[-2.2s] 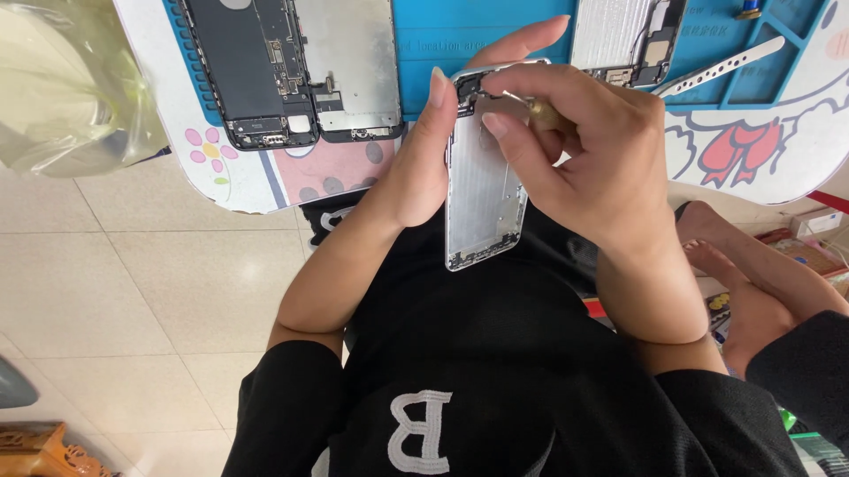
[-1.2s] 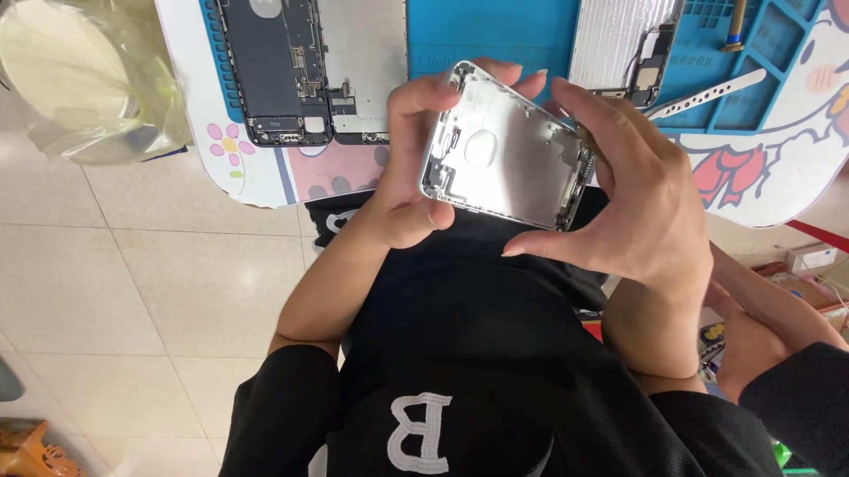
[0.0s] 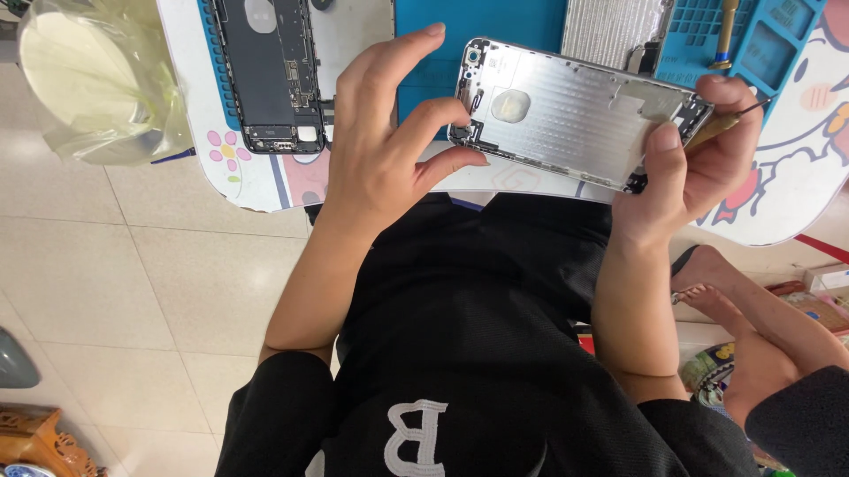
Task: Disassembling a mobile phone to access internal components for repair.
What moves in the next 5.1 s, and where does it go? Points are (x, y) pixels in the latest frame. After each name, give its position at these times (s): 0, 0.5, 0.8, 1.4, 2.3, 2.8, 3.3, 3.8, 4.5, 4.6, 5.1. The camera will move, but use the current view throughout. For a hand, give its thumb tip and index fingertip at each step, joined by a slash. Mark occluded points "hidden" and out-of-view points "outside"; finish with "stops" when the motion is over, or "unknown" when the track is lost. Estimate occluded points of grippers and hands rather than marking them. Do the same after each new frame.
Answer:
silver phone back housing: (577, 117) (577, 109) (581, 105) (582, 101) (564, 106) (453, 133) (454, 139) (460, 131) (463, 139) (460, 138) (473, 149)
gold precision screwdriver: (716, 127) (716, 123) (719, 120) (717, 117) (718, 121) (589, 172) (740, 431) (745, 412) (753, 382) (755, 377) (537, 122)
left hand: (485, 158)/(457, 118) (484, 149)/(458, 108) (475, 144)/(457, 111) (472, 115)/(479, 54) (516, 160)/(428, 28) (349, 193)/(336, 52) (356, 108)/(444, 18) (366, 105)/(465, 15) (367, 116)/(468, 24) (370, 117)/(469, 27) (413, 115)/(480, 52)
right hand: (671, 127)/(713, 87) (670, 123)/(712, 80) (675, 116)/(714, 76) (674, 114)/(710, 71) (677, 111)/(694, 107) (549, 162)/(569, 154) (686, 278)/(638, 319) (685, 343)/(653, 353) (723, 466)/(699, 444) (757, 399)/(703, 341) (518, 118)/(530, 85)

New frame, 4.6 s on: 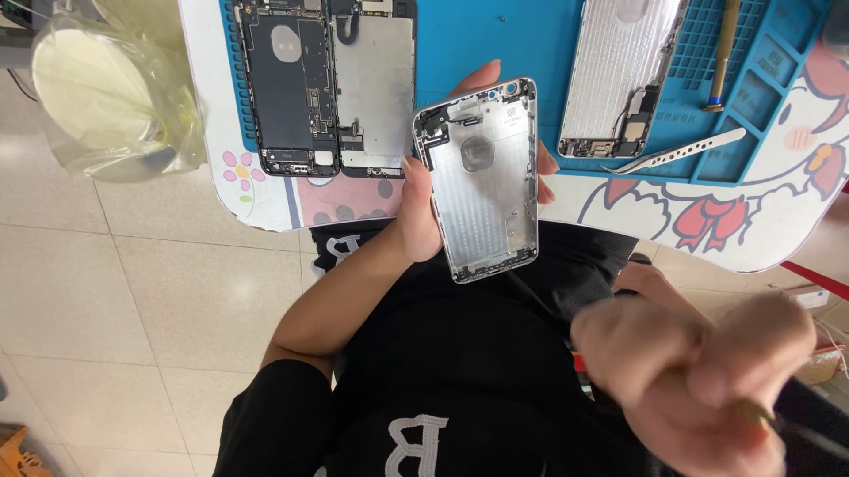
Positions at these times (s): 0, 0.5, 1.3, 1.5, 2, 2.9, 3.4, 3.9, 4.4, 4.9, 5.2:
silver phone back housing: (480, 180) (490, 190) (489, 190) (489, 190) (490, 189) (490, 192) (492, 192) (495, 184) (505, 217) (504, 181) (481, 182)
gold precision screwdriver: (759, 416) (555, 172) (521, 168) (520, 170) (529, 170) (510, 148) (533, 153) (558, 138) (554, 164) (585, 144) (560, 190)
left hand: (401, 162)/(488, 78) (437, 158)/(498, 101) (426, 147)/(513, 109) (427, 144)/(514, 110) (429, 145)/(515, 103) (442, 137)/(520, 110) (446, 137)/(528, 99) (439, 145)/(526, 105) (470, 204)/(514, 112) (454, 196)/(502, 94) (384, 155)/(469, 89)
right hand: (764, 438)/(709, 379) (536, 166)/(550, 139) (529, 163)/(532, 149) (528, 164)/(530, 147) (531, 158)/(531, 143) (513, 159)/(535, 147) (505, 169)/(522, 131) (551, 151)/(561, 121) (491, 191)/(511, 151) (515, 158)/(550, 131) (521, 204)/(541, 182)

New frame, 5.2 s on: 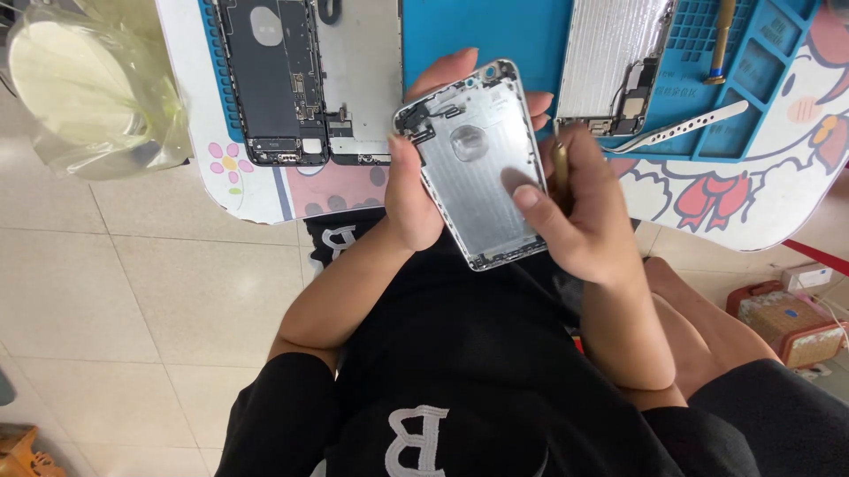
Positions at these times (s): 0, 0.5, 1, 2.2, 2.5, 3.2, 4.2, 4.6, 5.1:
silver phone back housing: (479, 166) (486, 166) (490, 162) (491, 153) (493, 153) (495, 152) (497, 154) (492, 160) (491, 171)
left hand: (377, 139)/(463, 67) (451, 123)/(443, 89) (435, 140)/(432, 103) (469, 128)/(448, 115) (477, 125)/(440, 87) (474, 126)/(440, 100) (474, 127)/(450, 93) (445, 107)/(443, 72) (448, 152)/(431, 48)
right hand: (521, 187)/(541, 164) (513, 187)/(527, 159) (512, 182)/(528, 150) (512, 180)/(535, 142) (513, 179)/(535, 141) (511, 179)/(533, 147) (515, 180)/(538, 143) (513, 183)/(532, 143) (514, 190)/(526, 152)

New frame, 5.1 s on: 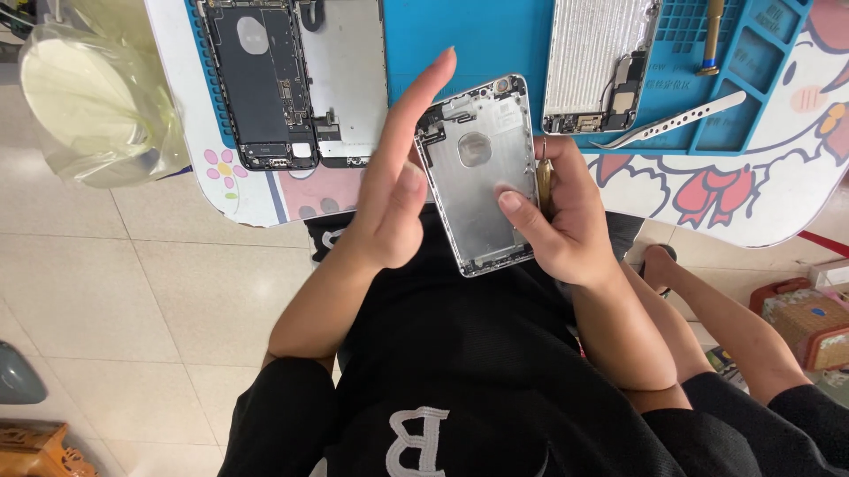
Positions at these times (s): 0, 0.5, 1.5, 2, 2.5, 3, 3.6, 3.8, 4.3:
silver phone back housing: (479, 175) (444, 169) (460, 180) (463, 178) (466, 172) stops
gold precision screwdriver: (544, 184) (519, 201) (499, 150) (495, 146) (497, 141) (498, 143) (498, 151) (514, 154) (505, 140)
left hand: (428, 159)/(413, 56) (361, 113)/(456, 69) (414, 127)/(511, 114) (431, 134)/(523, 113) (419, 129)/(522, 93) (421, 129)/(520, 93) (436, 130)/(524, 92) (434, 130)/(521, 89) (428, 118)/(524, 88)
right hand: (506, 192)/(518, 154) (528, 209)/(521, 166) (509, 148)/(511, 132) (508, 143)/(520, 132) (518, 154)/(515, 146) (512, 156)/(519, 146) (509, 144)/(513, 131) (517, 148)/(519, 139) (514, 142)/(518, 136)

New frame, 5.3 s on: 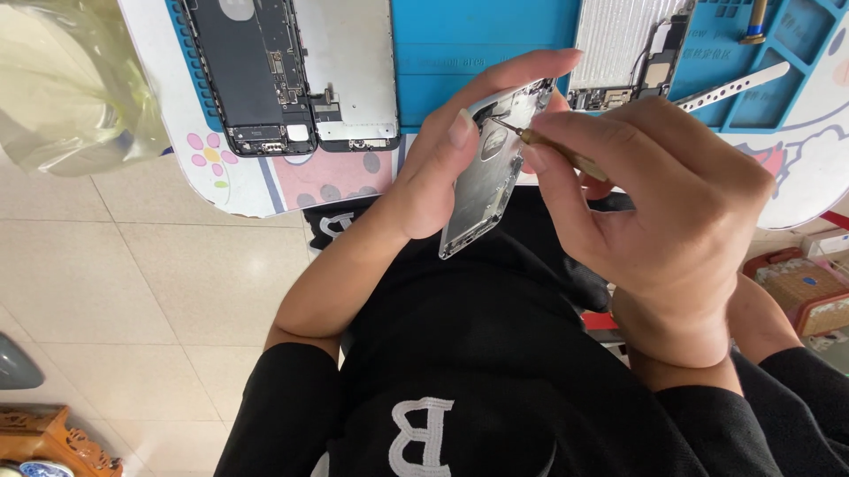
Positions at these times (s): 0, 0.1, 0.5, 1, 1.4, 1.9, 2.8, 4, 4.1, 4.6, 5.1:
silver phone back housing: (487, 166) (487, 165) (486, 163) (488, 161) (491, 161) (495, 165) (486, 181) (483, 183) (483, 182) (485, 185) (484, 189)
gold precision screwdriver: (557, 151) (548, 144) (528, 136) (522, 133) (523, 134) (594, 137) (525, 158) (533, 149) (536, 154) (564, 141) (535, 165)
left hand: (452, 127)/(549, 73) (460, 126)/(550, 77) (444, 115)/(534, 64) (447, 120)/(537, 60) (447, 121)/(537, 62) (442, 119)/(550, 63) (458, 142)/(541, 61) (450, 132)/(544, 57) (452, 132)/(542, 57) (461, 123)/(543, 59) (461, 114)/(556, 84)
right hand: (534, 135)/(547, 118) (539, 138)/(563, 127) (515, 155)/(538, 116) (536, 139)/(543, 132) (537, 145)/(539, 134) (548, 140)/(578, 111) (514, 112)/(519, 114) (534, 121)/(527, 116) (537, 119)/(531, 114) (508, 106)/(532, 101) (513, 130)/(511, 111)

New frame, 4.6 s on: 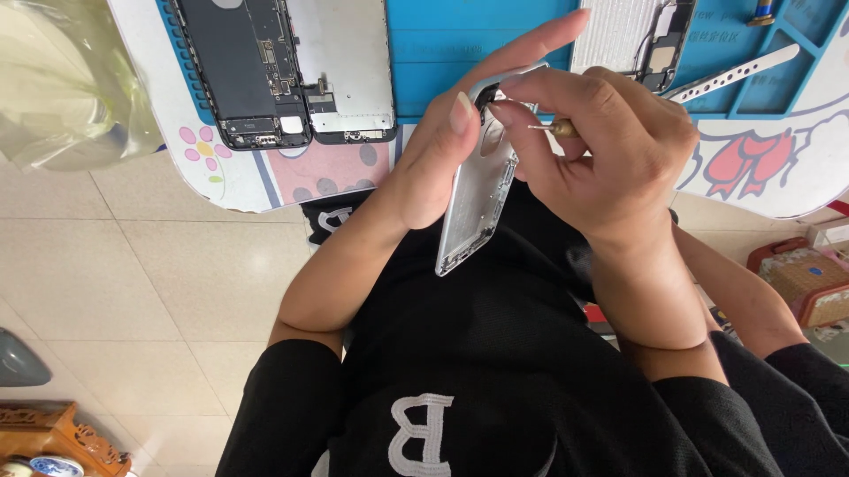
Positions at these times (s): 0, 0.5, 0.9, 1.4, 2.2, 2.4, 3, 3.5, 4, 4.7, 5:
silver phone back housing: (483, 175) (482, 179) (483, 177) (492, 148) stops
gold precision screwdriver: (564, 129) (534, 154) (540, 145) (536, 121) (538, 120) (539, 121) (531, 118) (526, 118) (535, 122) (549, 132) (566, 130)
left hand: (457, 110)/(541, 44) (456, 101)/(556, 69) (448, 91)/(557, 62) (432, 102)/(539, 52) (444, 98)/(541, 55) (440, 105)/(540, 53) (443, 110)/(544, 52) (457, 116)/(539, 44) (465, 131)/(545, 40) (449, 118)/(530, 21) (459, 123)/(538, 26)
right hand: (506, 93)/(530, 87) (511, 118)/(508, 98) (497, 132)/(508, 95) (534, 121)/(546, 94) (537, 122)/(547, 96) (534, 119)/(545, 87) (544, 120)/(550, 100) (553, 127)/(553, 117) (552, 127)/(566, 122) (532, 151)/(541, 107) (545, 136)/(560, 106)

